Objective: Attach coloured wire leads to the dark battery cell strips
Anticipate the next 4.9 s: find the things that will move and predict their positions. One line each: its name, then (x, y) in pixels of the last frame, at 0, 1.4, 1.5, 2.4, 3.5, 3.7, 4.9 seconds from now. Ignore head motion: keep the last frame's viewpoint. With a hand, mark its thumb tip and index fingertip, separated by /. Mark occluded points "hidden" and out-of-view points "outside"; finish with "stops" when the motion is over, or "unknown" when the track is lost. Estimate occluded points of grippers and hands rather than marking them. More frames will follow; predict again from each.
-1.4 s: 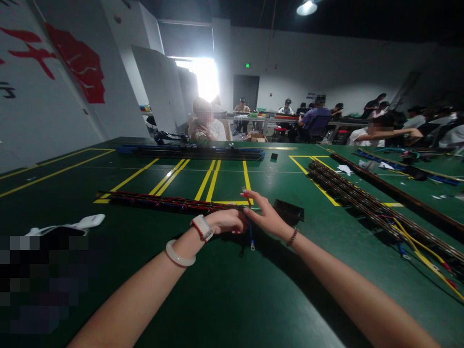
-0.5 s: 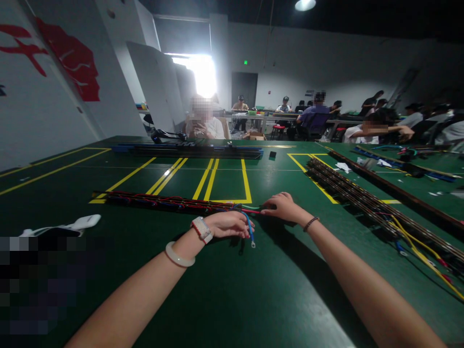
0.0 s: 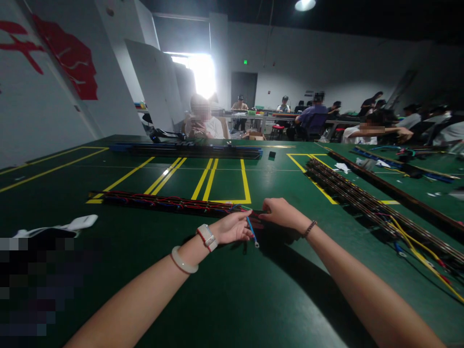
left hand: (252, 212)/(260, 223) (253, 215)/(258, 220) (253, 216)/(256, 222) (252, 219)/(250, 221) (250, 216)/(251, 232) (250, 218)/(249, 230) (250, 215)/(256, 219)
right hand: (260, 215)/(264, 212) (266, 206)/(259, 204) (264, 212)/(255, 207) (227, 196)/(229, 199) (262, 212)/(257, 206) (258, 209)/(251, 197) (266, 217)/(262, 206)

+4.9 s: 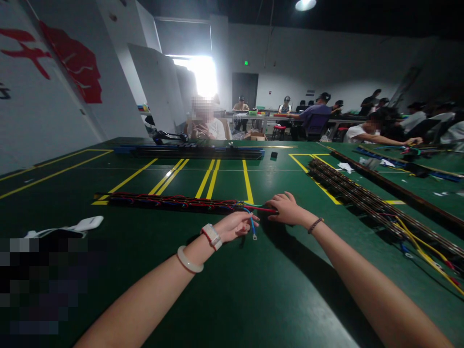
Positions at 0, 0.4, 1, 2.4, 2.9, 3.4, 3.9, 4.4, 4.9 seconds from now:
left hand: (253, 216)/(258, 220) (252, 217)/(256, 220) (253, 216)/(257, 219) (262, 218)/(260, 224) (255, 215)/(258, 223) (256, 216)/(258, 224) stops
right hand: (269, 218)/(265, 207) (265, 201)/(262, 201) (270, 216)/(262, 203) (260, 230)/(264, 222) (270, 213)/(266, 213) (268, 208)/(265, 208) (268, 219)/(259, 214) (262, 201)/(260, 207) (233, 192)/(237, 195)

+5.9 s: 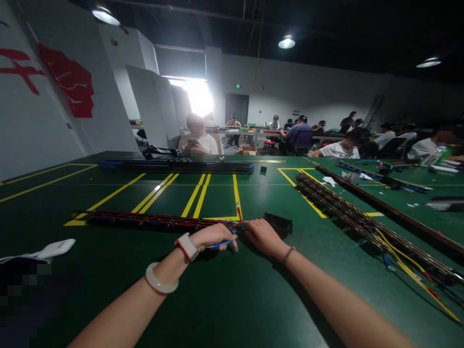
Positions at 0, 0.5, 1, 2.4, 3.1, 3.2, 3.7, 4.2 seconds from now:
dark battery cell strip with red, blue and green leads: (160, 223) (161, 224) (160, 231) (167, 221) (182, 200) (185, 196) (187, 193) (187, 193)
left hand: (241, 235)/(237, 251) (239, 233)/(232, 244) (183, 273)/(191, 248) (217, 230)/(218, 212) (223, 203)/(225, 194) (225, 200)/(226, 192) (228, 202)/(227, 187) (237, 274)/(252, 254)
right hand: (247, 234)/(241, 226) (248, 233)/(242, 226) (254, 229)/(246, 219) (247, 225)/(250, 215) (243, 234)/(241, 213) (243, 234)/(240, 214) (307, 206)/(309, 200) (333, 214)/(345, 217)

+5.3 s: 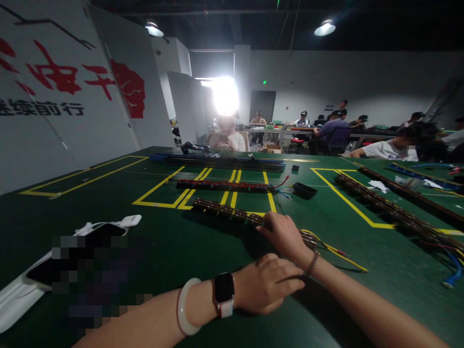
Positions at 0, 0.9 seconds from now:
dark battery cell strip with yellow leads: (246, 217) (222, 222)
left hand: (284, 297)/(303, 285) (291, 291)/(289, 289)
right hand: (259, 227)/(266, 224) (269, 225)/(268, 218)

